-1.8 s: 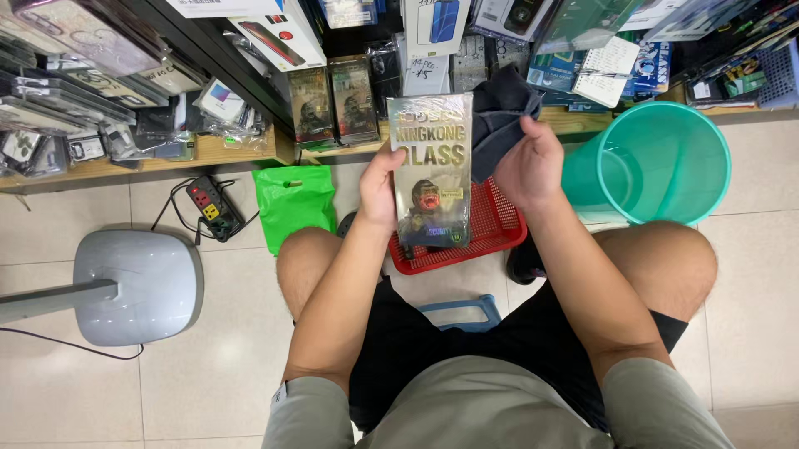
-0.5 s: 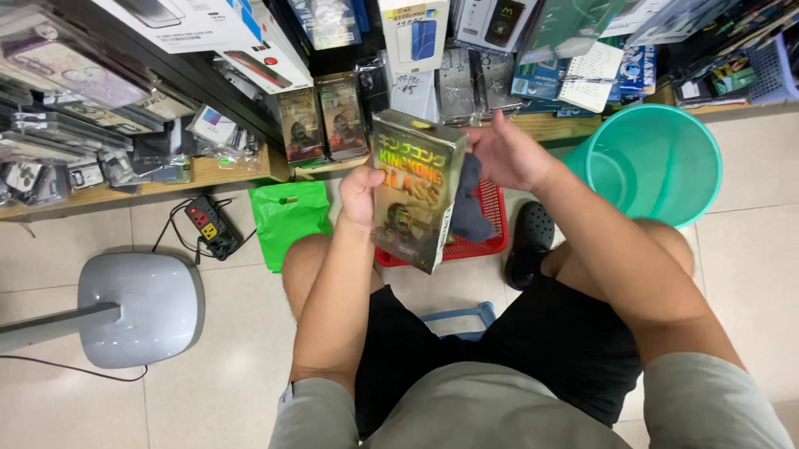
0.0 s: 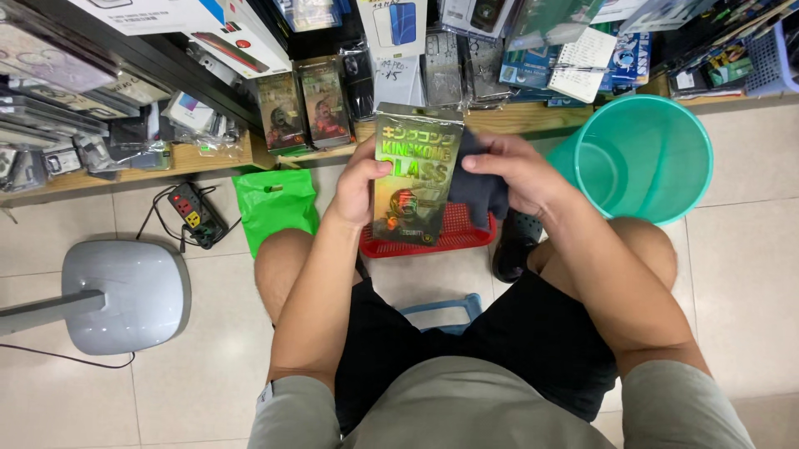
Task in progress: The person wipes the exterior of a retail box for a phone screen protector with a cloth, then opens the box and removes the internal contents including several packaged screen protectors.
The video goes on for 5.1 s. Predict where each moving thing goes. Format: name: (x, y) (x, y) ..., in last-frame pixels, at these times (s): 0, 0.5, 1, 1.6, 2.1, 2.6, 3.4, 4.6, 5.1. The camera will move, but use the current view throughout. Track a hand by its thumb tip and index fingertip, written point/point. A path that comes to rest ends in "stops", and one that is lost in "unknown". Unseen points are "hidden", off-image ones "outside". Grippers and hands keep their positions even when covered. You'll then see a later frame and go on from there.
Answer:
gold Kingkong Glass screen protector box: (413, 177) (399, 149) (408, 174) (432, 187) (391, 150) (444, 210) (398, 161) (394, 150) (443, 213)
dark grey cloth: (477, 185) (480, 148) (424, 168) (487, 109) (403, 185) (450, 132) (405, 221) (408, 188) (445, 144)
left hand: (385, 166)/(410, 138) (373, 143)/(380, 124) (370, 149)/(426, 159) (385, 163)/(440, 145) (349, 140)/(405, 131) (432, 187)/(444, 152) (379, 147)/(364, 105) (358, 150)/(381, 136) (448, 213)/(451, 173)
right hand: (462, 168)/(453, 151) (470, 183)/(487, 176) (409, 251)/(394, 194) (526, 87)/(510, 69) (401, 249)/(376, 222) (467, 146)/(449, 97) (415, 261)/(392, 230) (391, 261)/(371, 228) (445, 162)/(439, 108)

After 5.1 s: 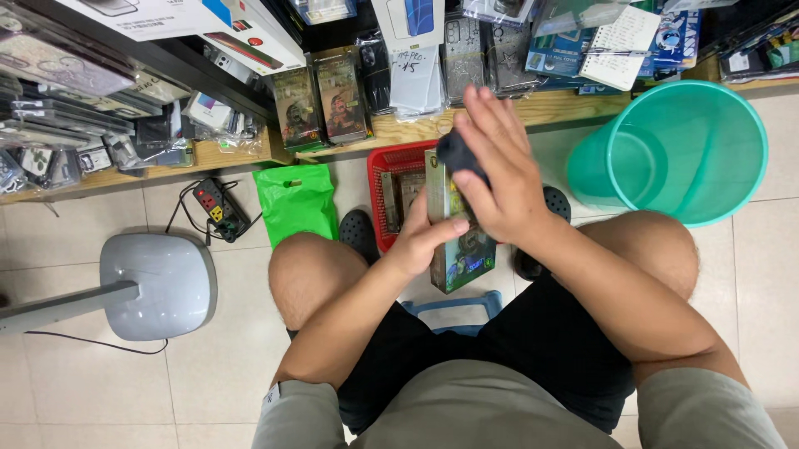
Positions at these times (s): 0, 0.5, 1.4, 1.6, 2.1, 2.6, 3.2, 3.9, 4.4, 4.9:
gold Kingkong Glass screen protector box: (458, 222) (407, 171) (445, 217) (426, 192) (365, 154) (420, 165) (430, 210) (448, 191) (439, 180) (454, 201)
dark grey cloth: (459, 155) (472, 169) (477, 143) (452, 142) (437, 205) (438, 226) (458, 174) (514, 142) (460, 188) (512, 180)
left hand: (463, 223)/(467, 178) (385, 160)/(343, 85) (427, 175)/(414, 137) (393, 154)/(373, 121) (323, 130)/(295, 114) (381, 153)/(417, 136) (408, 200)/(427, 164) (470, 238)/(422, 144) (473, 223)/(446, 160) (448, 212)/(453, 154)
right hand: (459, 174)/(454, 115) (487, 214)/(469, 168) (488, 168)/(482, 120) (464, 188)/(452, 141) (447, 225)/(431, 192) (416, 303)/(385, 291) (438, 246)/(409, 209) (542, 206)/(510, 158) (464, 251)/(437, 220) (548, 170)/(538, 133)

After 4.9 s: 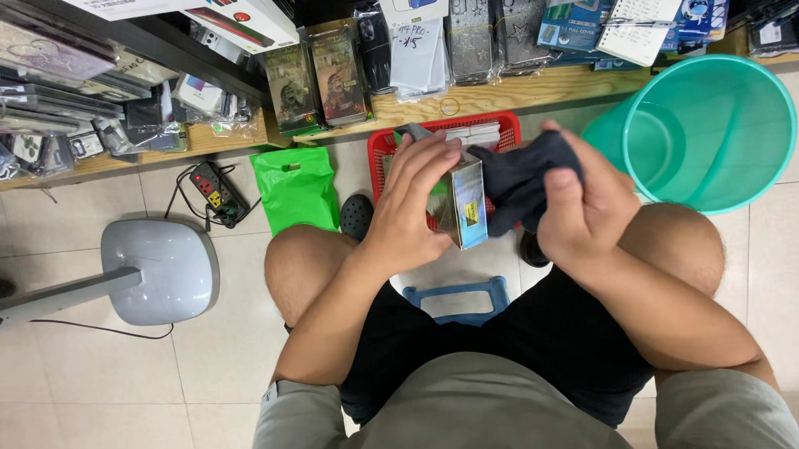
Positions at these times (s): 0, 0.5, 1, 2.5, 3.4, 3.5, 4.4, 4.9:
gold Kingkong Glass screen protector box: (459, 200) (434, 170) (435, 179) (442, 182) (424, 150) (418, 145) (385, 140) (386, 141)
dark grey cloth: (524, 178) (452, 200) (516, 153) (454, 213) (466, 177) (480, 177) (451, 166) (437, 166)
left hand: (453, 209)/(459, 150) (465, 204)/(428, 134) (437, 196)/(426, 125) (456, 207)/(436, 131) (384, 99)/(419, 110) (379, 105)/(422, 115) (307, 123)/(344, 103) (308, 126)/(346, 104)
right hand: (565, 169)/(554, 126) (452, 237)/(438, 200) (537, 131)/(537, 114) (462, 223)/(446, 219) (475, 199)/(470, 174) (464, 215)/(453, 199) (454, 186)/(455, 162) (440, 166)/(436, 146)

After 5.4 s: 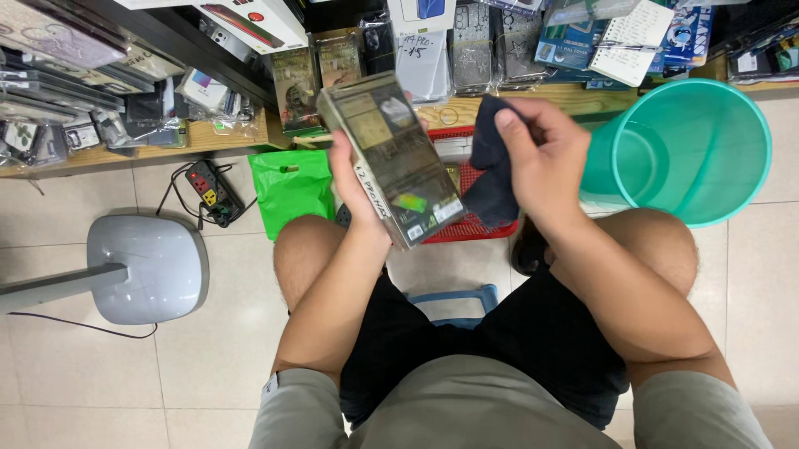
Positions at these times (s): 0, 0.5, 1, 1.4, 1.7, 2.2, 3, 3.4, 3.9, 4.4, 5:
gold Kingkong Glass screen protector box: (393, 160) (391, 174) (403, 179) (419, 185) (449, 211) (395, 141) (374, 139) (392, 144) (388, 148) (395, 155) (412, 129)
dark grey cloth: (494, 165) (529, 136) (502, 141) (503, 120) (472, 146) (414, 177) (701, 76) (785, 155) (604, 166) (610, 171) (610, 171)
left hand: (328, 121)/(389, 100) (352, 152)/(397, 129) (384, 156)/(398, 128) (392, 151)/(413, 125) (431, 171)/(469, 161) (349, 103)/(405, 87) (319, 112)/(343, 63) (354, 119)/(367, 65) (354, 116)/(362, 82) (384, 124)/(373, 69) (404, 125)/(328, 81)
right hand: (504, 110)/(500, 103) (527, 91)/(520, 95) (496, 147)/(517, 167) (516, 139)/(526, 161) (462, 204)/(467, 111) (399, 258)/(412, 228) (751, 90)/(755, 43) (726, 166)/(787, 133) (602, 191)/(603, 167) (639, 148)/(653, 123) (436, 177)/(433, 129)

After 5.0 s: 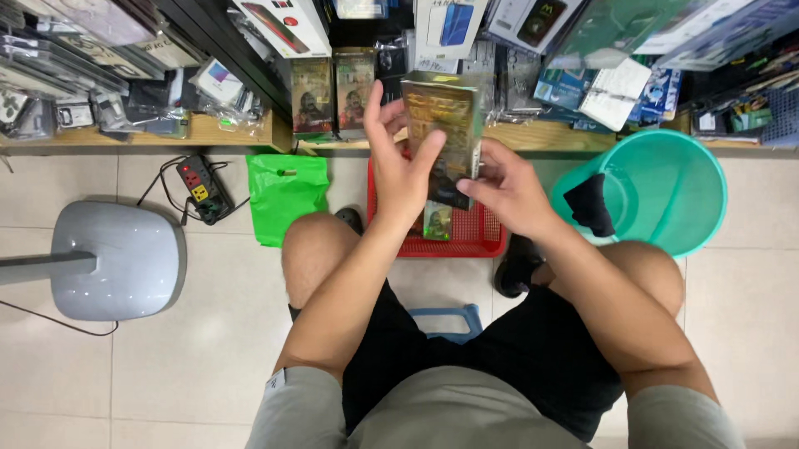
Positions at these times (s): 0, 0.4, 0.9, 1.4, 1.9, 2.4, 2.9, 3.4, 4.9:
gold Kingkong Glass screen protector box: (442, 140) (457, 155) (451, 174) (478, 212) (482, 221) (469, 227) (483, 227) (493, 229) (472, 175)
left hand: (441, 133)/(373, 87) (409, 142)/(444, 113) (431, 163)/(466, 137) (451, 237)/(493, 181) (466, 237)/(494, 197) (463, 233)/(483, 211) (462, 235)/(485, 209) (474, 230)/(489, 231) (460, 203)/(451, 176)
right hand: (456, 187)/(457, 143) (479, 198)/(467, 151) (518, 164)/(524, 143) (536, 188)/(529, 182) (533, 202)/(521, 192) (513, 215)/(500, 186) (537, 192)/(524, 176) (525, 163)/(515, 150) (499, 185)/(512, 172)

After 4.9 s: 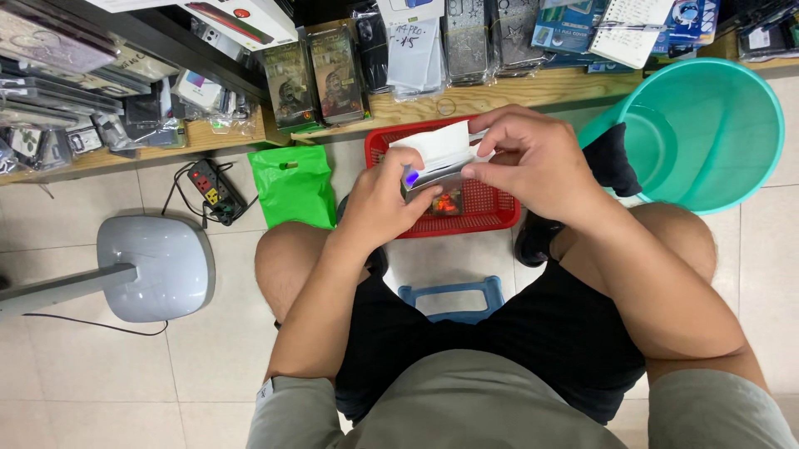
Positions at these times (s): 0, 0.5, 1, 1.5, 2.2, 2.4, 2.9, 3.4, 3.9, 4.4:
gold Kingkong Glass screen protector box: (439, 162) (435, 162) (442, 178) (442, 179) (439, 180) (441, 180) (445, 186) (438, 181) (446, 182) (439, 185)
left hand: (434, 193)/(416, 166) (437, 183)/(390, 186) (448, 181)/(419, 191) (443, 191)/(414, 188) (438, 203)/(410, 175) (441, 202)/(414, 177) (449, 207)/(426, 185) (439, 202)/(415, 182) (451, 194)/(429, 190) (442, 209)/(419, 179)
right hand: (470, 170)/(482, 154) (473, 165)/(470, 154) (460, 174)/(460, 174) (458, 184)/(464, 175) (463, 189)/(457, 177) (464, 191)/(459, 182) (465, 200)/(467, 190) (469, 183)/(469, 176) (470, 182)/(475, 172) (451, 201)/(450, 191)

